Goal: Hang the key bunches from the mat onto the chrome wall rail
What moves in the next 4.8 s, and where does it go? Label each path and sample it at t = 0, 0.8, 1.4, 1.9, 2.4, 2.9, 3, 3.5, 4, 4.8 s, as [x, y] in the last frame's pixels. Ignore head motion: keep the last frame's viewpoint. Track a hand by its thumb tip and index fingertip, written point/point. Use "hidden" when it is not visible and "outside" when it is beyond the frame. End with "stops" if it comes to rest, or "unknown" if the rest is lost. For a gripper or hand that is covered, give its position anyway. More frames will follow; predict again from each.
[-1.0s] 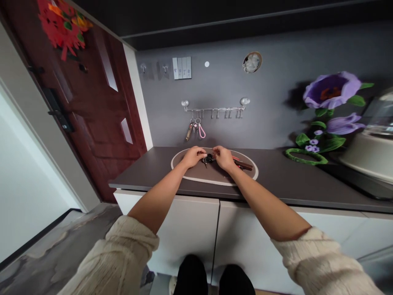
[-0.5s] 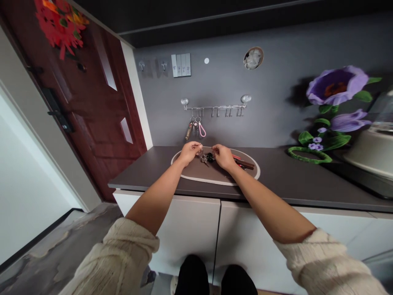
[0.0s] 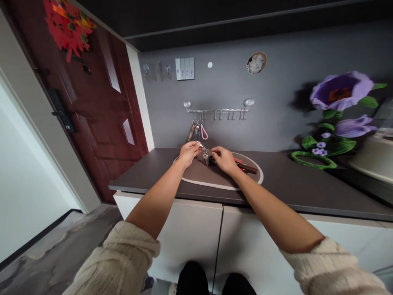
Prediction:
small silver key bunch: [205, 155] [206, 148] [209, 147] [213, 149] [210, 137] [204, 125] [204, 124] [203, 125] [202, 127] [201, 129]
left hand: [201, 143]/[200, 144] [200, 141]/[200, 141] [202, 146]/[200, 143] [209, 152]/[209, 152] [203, 147]/[204, 152] [199, 146]/[199, 150] [199, 146]/[199, 150] [199, 146]/[199, 151] [199, 146]/[199, 150] [203, 152]/[206, 152]
right hand: [214, 153]/[210, 151] [210, 150]/[210, 150] [214, 147]/[213, 148] [215, 145]/[216, 147] [212, 127]/[213, 130] [208, 116]/[206, 118] [207, 116]/[206, 118] [207, 117]/[206, 118] [206, 120]/[205, 121] [212, 129]/[211, 132]

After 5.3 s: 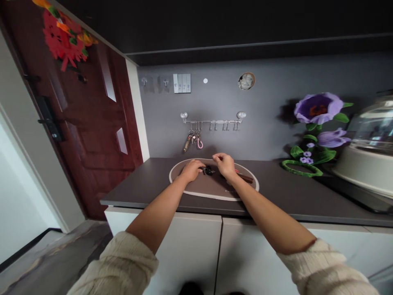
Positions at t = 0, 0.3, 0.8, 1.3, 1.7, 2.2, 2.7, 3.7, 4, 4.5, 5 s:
small silver keys on a ring: hidden hidden [201, 168] [201, 159] [202, 161] [206, 160] [205, 151] [203, 131] [204, 132] [204, 136] [202, 137]
left hand: [202, 171]/[207, 168] [204, 171]/[206, 171] [201, 164]/[203, 166] [200, 159]/[201, 160] [203, 159]/[203, 159] [205, 160]/[207, 163] [200, 159]/[201, 161] [201, 160]/[202, 165] [201, 160]/[202, 164] [201, 161]/[202, 163] [204, 165]/[205, 164]
right hand: [214, 156]/[212, 158] [213, 158]/[211, 159] [212, 160]/[210, 161] [210, 164]/[207, 162] [207, 163]/[206, 161] [209, 158]/[208, 159] [206, 148]/[206, 149] [207, 129]/[204, 130] [208, 131]/[205, 133] [209, 135]/[205, 136] [216, 152]/[213, 151]

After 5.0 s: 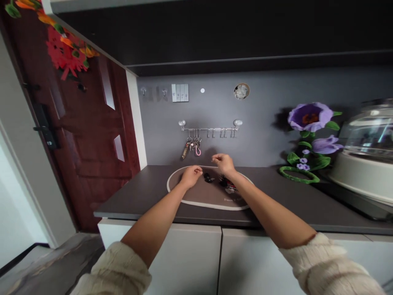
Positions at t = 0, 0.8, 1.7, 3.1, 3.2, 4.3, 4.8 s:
black-headed key on a ring: [207, 175] [207, 175] [208, 168] [212, 162] [211, 159] [209, 142] [209, 142]
left hand: [202, 173]/[203, 172] [207, 172]/[206, 174] [206, 164]/[207, 165] [202, 165]/[204, 166] stops
right hand: [213, 159]/[211, 158] [216, 171]/[212, 170] [214, 168]/[210, 168] [214, 159]/[214, 161] [214, 154]/[214, 157] [212, 140]/[210, 140] [215, 144]/[212, 144]

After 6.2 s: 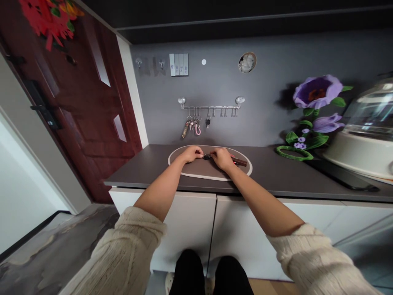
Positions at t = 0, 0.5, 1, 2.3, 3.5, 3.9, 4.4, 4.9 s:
black-headed key on a ring: [206, 157] [207, 151] [207, 149] [218, 121] [216, 122] stops
left hand: [204, 157]/[203, 157] [206, 152]/[204, 151] [208, 147]/[206, 148] [209, 149]/[210, 151] [211, 149]/[211, 150] [213, 151]/[212, 152] [218, 151]/[219, 152] [220, 155]/[219, 155]
right hand: [212, 154]/[209, 154] [210, 152]/[207, 152] [210, 148]/[208, 148] [220, 119]/[218, 120] [220, 122]/[219, 122] [223, 133]/[222, 134] [228, 148]/[226, 146] [227, 152]/[226, 151]

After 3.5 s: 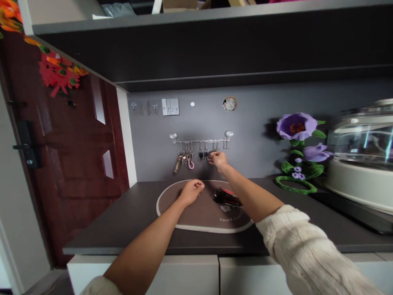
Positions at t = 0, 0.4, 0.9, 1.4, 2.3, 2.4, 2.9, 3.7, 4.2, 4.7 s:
keys with red cord: [225, 195] [225, 195] [225, 195] [225, 195] [227, 207] [227, 207] [225, 207] [227, 203] [226, 203] [215, 189]
dark key bunch with brown strap: [227, 199] [227, 199] [227, 199] [227, 199] [227, 199] [227, 199] [227, 199] [225, 206] [220, 201] [218, 198]
left hand: [204, 186]/[204, 187] [207, 188]/[206, 190] [212, 188]/[213, 189] [215, 193]/[214, 193] [215, 194]/[214, 192] [215, 195]/[214, 192] [213, 192]/[213, 190] [219, 191]/[219, 190] [217, 185]/[217, 185] [214, 181]/[213, 179]
right hand: [211, 155]/[210, 155] [216, 167]/[215, 168] [223, 184]/[221, 182] [222, 189]/[221, 188] [226, 203]/[226, 201] [225, 203]/[226, 200] [223, 198]/[227, 200] [221, 184]/[224, 189] [220, 172]/[222, 177] [213, 162]/[215, 168]

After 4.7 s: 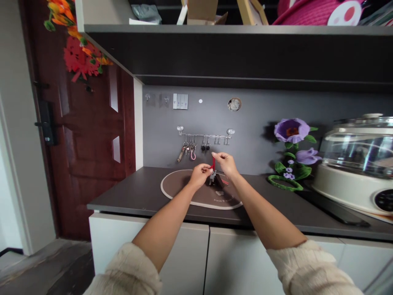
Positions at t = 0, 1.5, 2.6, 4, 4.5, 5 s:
keys with red cord: [214, 170] [215, 156] [228, 162] [217, 151] stops
left hand: [213, 170]/[212, 168] [214, 172]/[214, 170] [213, 171]/[213, 172] [202, 166]/[203, 172] stops
right hand: [214, 153]/[215, 159] [210, 140]/[213, 147] [227, 152]/[224, 149] [220, 141]/[216, 141] stops

